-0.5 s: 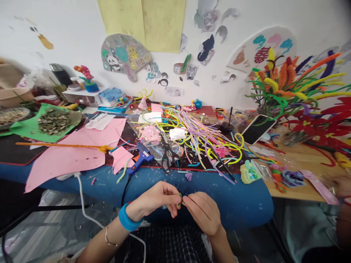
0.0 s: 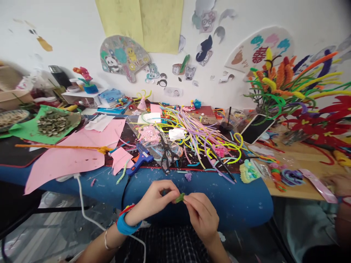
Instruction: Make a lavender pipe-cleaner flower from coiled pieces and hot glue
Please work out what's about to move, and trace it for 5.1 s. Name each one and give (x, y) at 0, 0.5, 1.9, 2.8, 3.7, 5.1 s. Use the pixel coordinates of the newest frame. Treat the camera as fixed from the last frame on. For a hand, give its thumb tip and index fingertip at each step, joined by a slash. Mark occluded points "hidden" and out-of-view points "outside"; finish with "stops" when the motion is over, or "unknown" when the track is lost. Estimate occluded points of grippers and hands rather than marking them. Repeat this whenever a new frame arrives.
small green pipe-cleaner piece: (179, 198) (180, 205) (181, 205) (181, 203) (181, 204) (175, 196)
left hand: (181, 194)/(179, 201) (174, 210)/(180, 209) (174, 205)/(183, 209) (177, 202)/(181, 203) (175, 204)/(182, 207) (174, 191)/(174, 197)
right hand: (189, 200)/(183, 199) (183, 201)/(179, 209) (183, 201)/(183, 208) (184, 198)/(181, 203) (181, 198)/(179, 205) (181, 196)/(177, 196)

